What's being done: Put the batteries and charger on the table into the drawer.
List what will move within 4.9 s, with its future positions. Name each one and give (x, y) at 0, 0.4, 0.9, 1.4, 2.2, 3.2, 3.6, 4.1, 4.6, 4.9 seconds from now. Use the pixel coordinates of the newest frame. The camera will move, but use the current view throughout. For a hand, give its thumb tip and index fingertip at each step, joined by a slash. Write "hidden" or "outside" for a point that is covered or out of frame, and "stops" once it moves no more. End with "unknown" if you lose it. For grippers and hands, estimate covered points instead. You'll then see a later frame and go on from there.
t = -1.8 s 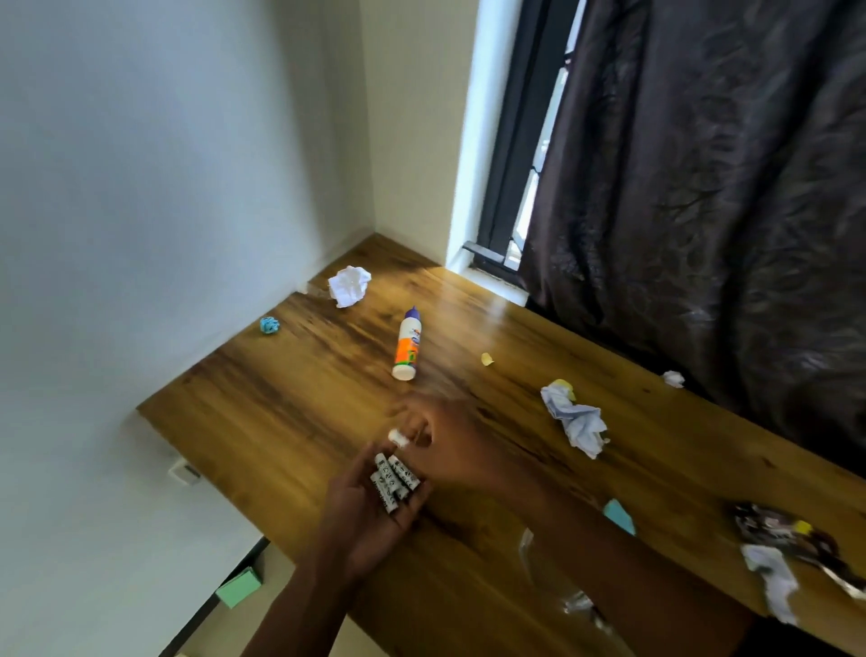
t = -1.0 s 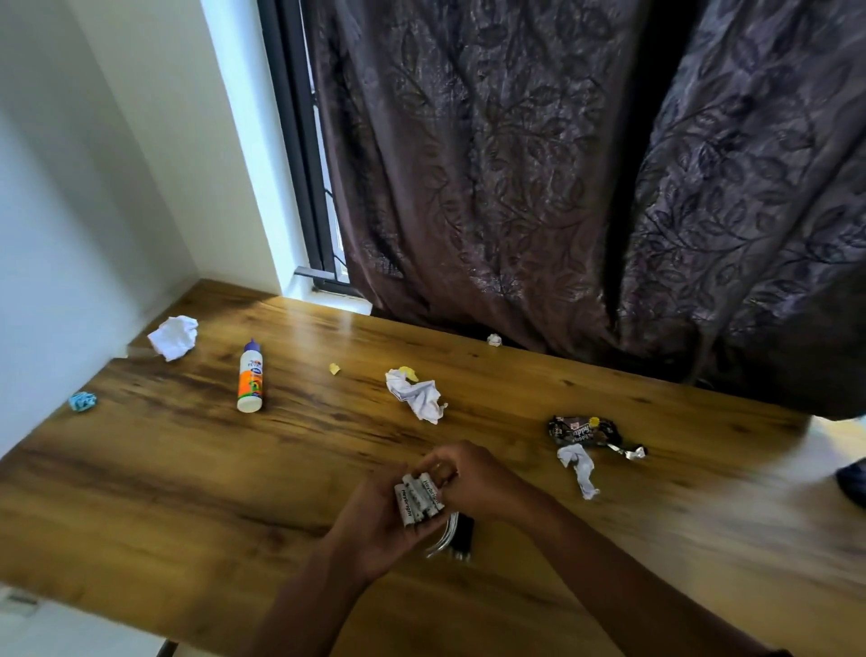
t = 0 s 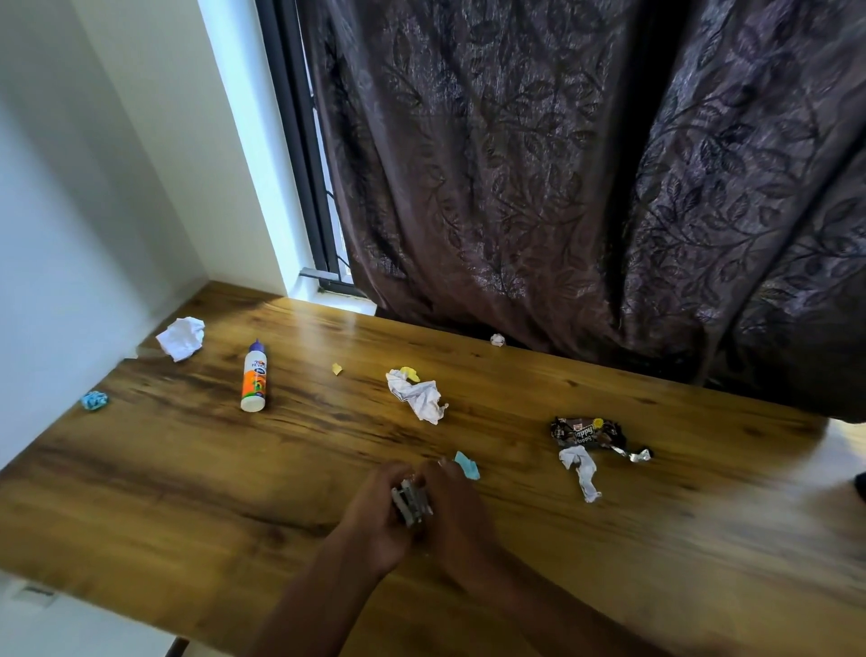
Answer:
bunch of white batteries: (410, 503) (405, 495) (419, 504) (426, 511) (418, 512) stops
left hand: (431, 489)/(418, 470) (416, 466)/(424, 475) (403, 468)/(419, 481) (417, 488)/(421, 472) (423, 535)/(416, 505) (436, 528)/(420, 492) (378, 483)/(378, 458) (399, 432)/(397, 398) (394, 448)/(400, 427) (371, 491)/(370, 464)
right hand: (407, 515)/(410, 475) (415, 511)/(409, 477) (431, 523)/(431, 508) (444, 510)/(444, 498) (440, 518)/(432, 506) (432, 458)/(424, 444) (400, 427)/(409, 384) (397, 428)/(404, 381) (546, 461)/(566, 428) (551, 464)/(567, 431)

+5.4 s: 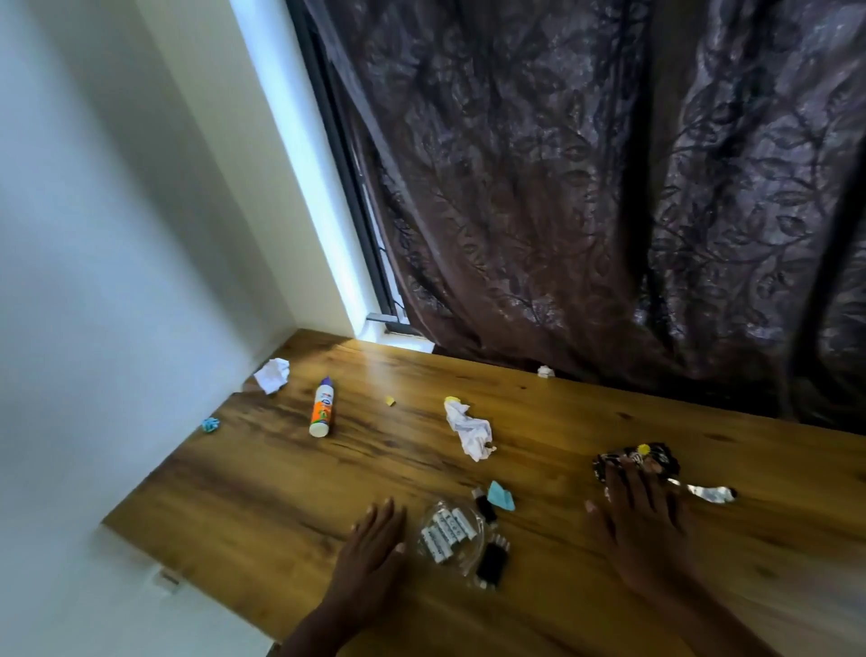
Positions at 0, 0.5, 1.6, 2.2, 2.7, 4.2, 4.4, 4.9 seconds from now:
wooden drawer: hidden hidden (281, 596) (281, 596) (279, 610) outside outside outside
left hand: (406, 543)/(398, 500) (386, 590)/(400, 501) (327, 619)/(341, 559) outside (260, 625)/(284, 621) outside outside outside
right hand: (593, 504)/(612, 471) (587, 500)/(618, 456) outside/(394, 629) outside outside outside outside outside

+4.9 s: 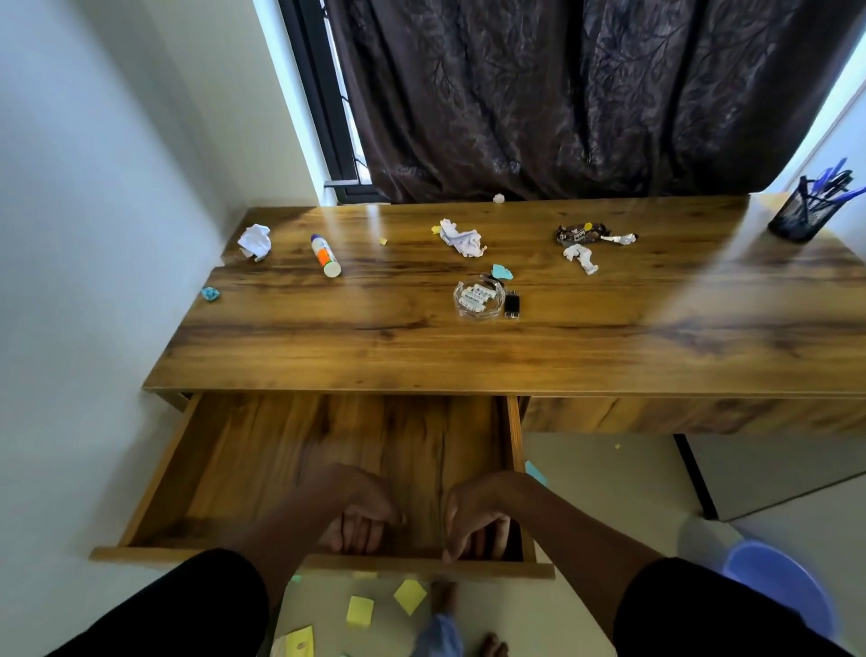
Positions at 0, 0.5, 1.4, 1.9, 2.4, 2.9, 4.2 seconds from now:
bunch of white batteries: (476, 297) (476, 297) (476, 297) (478, 308) (436, 370) (404, 463) (387, 433)
clear glass bowl: (479, 298) (479, 298) (479, 300) (484, 311) (441, 373) (408, 467) (392, 435)
left hand: (406, 515)/(369, 554) (405, 514)/(374, 548) (479, 329)/(453, 272) (487, 336)/(470, 286) (445, 405)/(443, 339) (412, 501)/(413, 429) (454, 341)/(450, 319)
right hand: (449, 554)/(450, 542) (440, 546)/(446, 543) (494, 322)/(508, 285) (499, 337)/(521, 286) (502, 333)/(525, 290) (488, 350)/(520, 321) (489, 360)/(516, 313)

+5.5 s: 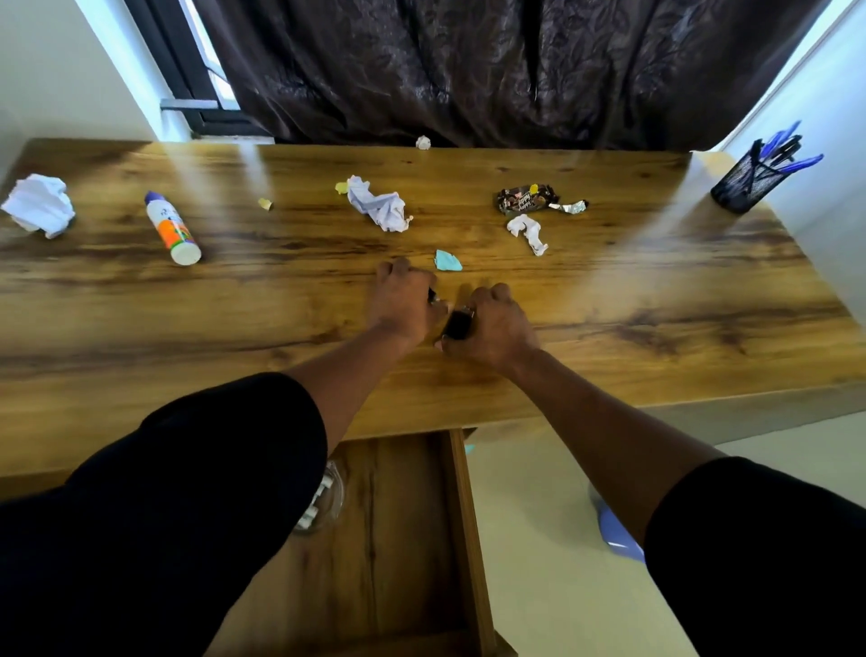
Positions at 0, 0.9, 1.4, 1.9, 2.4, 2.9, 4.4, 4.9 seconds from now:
black charger: (459, 325) (389, 525) (384, 504) (376, 507) (385, 506) (379, 515) (383, 497) (383, 497)
slim black adapter: (432, 295) (342, 481) (336, 538) (340, 533) hidden hidden (410, 486) (410, 486)
white and orange glue bottle: (172, 229) (172, 229) (172, 229) (172, 229) (172, 229) (172, 229) (140, 208) (161, 286)
left hand: (447, 306)/(432, 286) (372, 488)/(360, 462) (365, 563)/(347, 512) (371, 562)/(333, 480) (401, 570)/(359, 483) (356, 580)/(346, 572) (198, 237)/(153, 240) (213, 308)/(202, 303)
right hand: (439, 349)/(471, 302) (383, 558)/(382, 487) (375, 534)/(382, 477) (362, 517)/(361, 514) (395, 503)/(397, 500) (390, 509)/(389, 513) (264, 396)/(273, 334) (267, 389)/(275, 315)

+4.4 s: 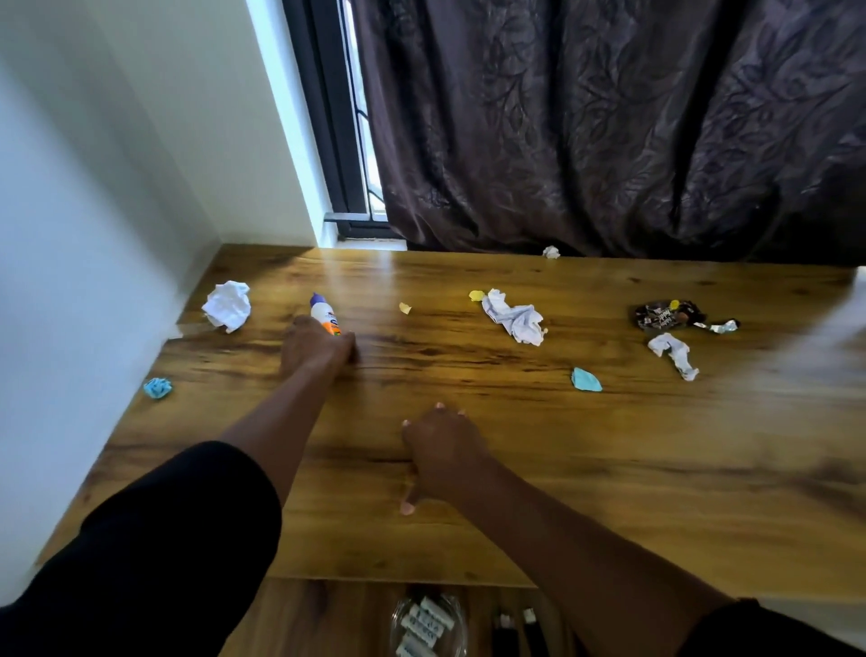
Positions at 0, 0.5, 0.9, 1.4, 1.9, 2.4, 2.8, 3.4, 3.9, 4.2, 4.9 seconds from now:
wooden drawer: (352, 620) (352, 620) (352, 620) (352, 620) (352, 620) (352, 620) outside outside (345, 634) (340, 618) (373, 610)
white and orange glue bottle: (325, 317) (358, 415) outside outside outside outside outside outside hidden hidden hidden
left hand: (356, 336)/(317, 335) (373, 415)/(361, 408) (382, 619)/(365, 580) outside outside outside/(356, 637) outside outside outside/(416, 551) outside/(411, 534) (427, 584)/(431, 549)
right hand: (408, 514)/(415, 442) (411, 505)/(419, 422) (438, 538)/(444, 468) (447, 558)/(465, 502) (451, 557)/(469, 506) (457, 575)/(466, 521) outside outside outside/(488, 559) outside/(481, 547) (498, 600)/(471, 549)

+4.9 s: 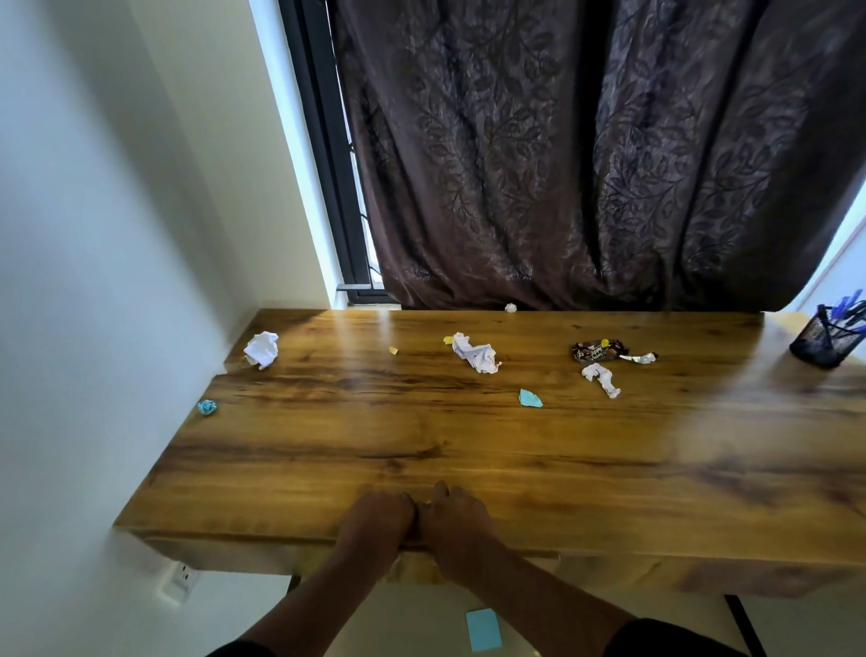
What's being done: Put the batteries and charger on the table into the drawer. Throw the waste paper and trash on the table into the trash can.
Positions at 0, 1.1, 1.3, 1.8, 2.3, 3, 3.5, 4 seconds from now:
wooden drawer: (352, 561) (385, 547) (385, 547) (385, 547) hidden hidden hidden hidden
light blue paper scrap: (530, 398) (530, 398) (530, 398) (523, 399) (520, 406) (502, 409) (524, 415) (506, 399)
small twisted white paper: (602, 379) (602, 379) (602, 379) (602, 379) (602, 379) (602, 379) (595, 370) (533, 361)
left hand: (390, 530)/(396, 509) (411, 541)/(400, 516) (415, 527)/(403, 499) (425, 516)/(410, 496) (488, 434)/(473, 423) (508, 385)/(526, 386) (531, 381)/(541, 392) (514, 364)/(526, 375)
right hand: (445, 547)/(427, 511) (448, 489)/(449, 486) (485, 444)/(486, 429) (527, 434)/(508, 400) (541, 405)/(515, 390) (519, 407)/(504, 404) (602, 379)/(595, 366) (535, 366)/(536, 355)

